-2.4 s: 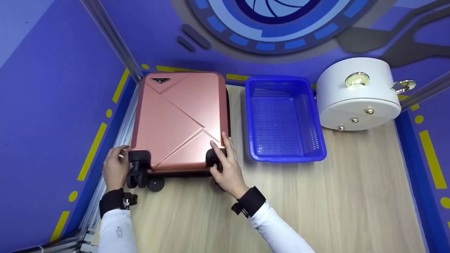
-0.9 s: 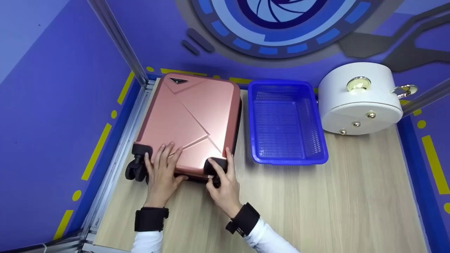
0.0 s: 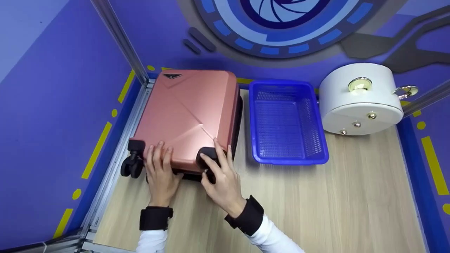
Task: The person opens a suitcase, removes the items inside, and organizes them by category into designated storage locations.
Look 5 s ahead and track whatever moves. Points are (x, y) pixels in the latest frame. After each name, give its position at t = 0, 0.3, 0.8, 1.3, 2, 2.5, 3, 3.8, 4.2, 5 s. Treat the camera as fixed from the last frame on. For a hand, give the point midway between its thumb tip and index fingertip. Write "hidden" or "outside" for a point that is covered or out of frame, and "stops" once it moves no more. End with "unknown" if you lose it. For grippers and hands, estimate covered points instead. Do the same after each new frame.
pink hard-shell suitcase: (188, 123) (187, 123) (180, 119) (167, 119) (152, 115) (147, 114) stops
blue plastic basket: (287, 123) (287, 123) (287, 123) (287, 123) (287, 123) (287, 123) (287, 123) (287, 123) (288, 124) (281, 145)
left hand: (180, 163) (176, 161) (158, 153) (131, 151) (103, 144) (93, 142) (91, 146) (169, 164) (233, 181) (234, 182)
right hand: (207, 167) (217, 169) (229, 177) (224, 184) (225, 186) (228, 185) (229, 185) (276, 169) (280, 172) (270, 195)

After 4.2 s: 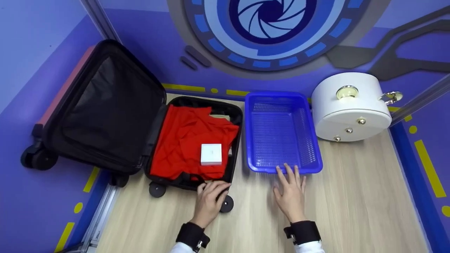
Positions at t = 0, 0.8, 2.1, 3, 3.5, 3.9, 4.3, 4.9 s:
blue plastic basket: (282, 132) (277, 153) (263, 153) stops
left hand: (231, 189) (232, 190) (180, 143) (182, 146) (179, 144) (177, 146) (186, 144) (187, 134)
right hand: (277, 179) (267, 202) (233, 149) (231, 142) (225, 142) (223, 142) (224, 142) (219, 142)

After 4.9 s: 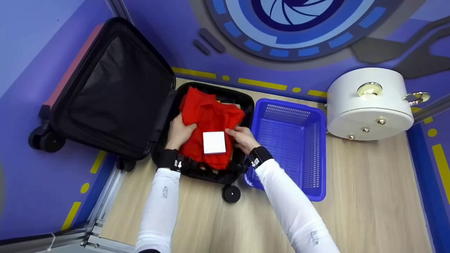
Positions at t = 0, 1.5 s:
red garment: (208, 126) (267, 113)
left hand: (196, 122) (235, 104)
right hand: (229, 133) (302, 102)

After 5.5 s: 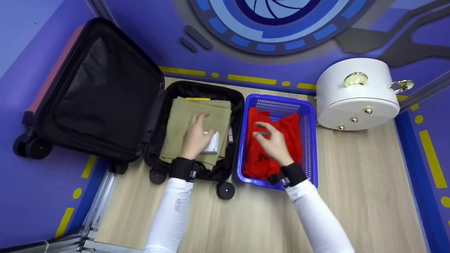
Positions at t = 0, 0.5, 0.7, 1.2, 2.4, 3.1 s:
folded khaki garment: (195, 131) (197, 131) (197, 130) (199, 128) (202, 93) (232, 99)
small white box: (212, 143) (212, 143) (212, 143) (200, 142) (204, 130) hidden
left hand: (215, 124) (179, 135) (177, 136) (181, 134) (181, 109) (212, 105)
right hand: (257, 132) (223, 138) (221, 139) (218, 139) (230, 115) (262, 116)

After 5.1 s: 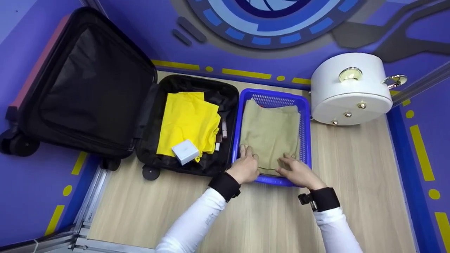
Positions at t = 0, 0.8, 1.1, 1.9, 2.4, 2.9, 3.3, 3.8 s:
folded yellow garment: (188, 123) (188, 123) (188, 123) (190, 122) (190, 121) (191, 115) (195, 99) (227, 106)
left hand: (259, 166) (218, 121) (187, 118) (178, 130) (183, 130) (184, 125) (185, 111) (212, 104)
right hand: (281, 165) (262, 126) (234, 126) (206, 135) (205, 136) (207, 130) (213, 118) (252, 108)

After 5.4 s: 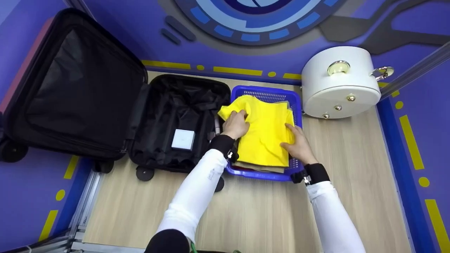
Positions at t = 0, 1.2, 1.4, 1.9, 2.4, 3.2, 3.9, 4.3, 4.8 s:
blue plastic basket: (265, 132) (265, 132) (265, 132) (265, 132) (265, 132) (265, 132) (266, 111) stops
left hand: (250, 122) (248, 131) (252, 151) (251, 163) (230, 174) (222, 178) stops
right hand: (287, 136) (295, 144) (291, 154) (282, 159) (256, 175) (249, 175) (253, 150) (252, 146) (270, 140)

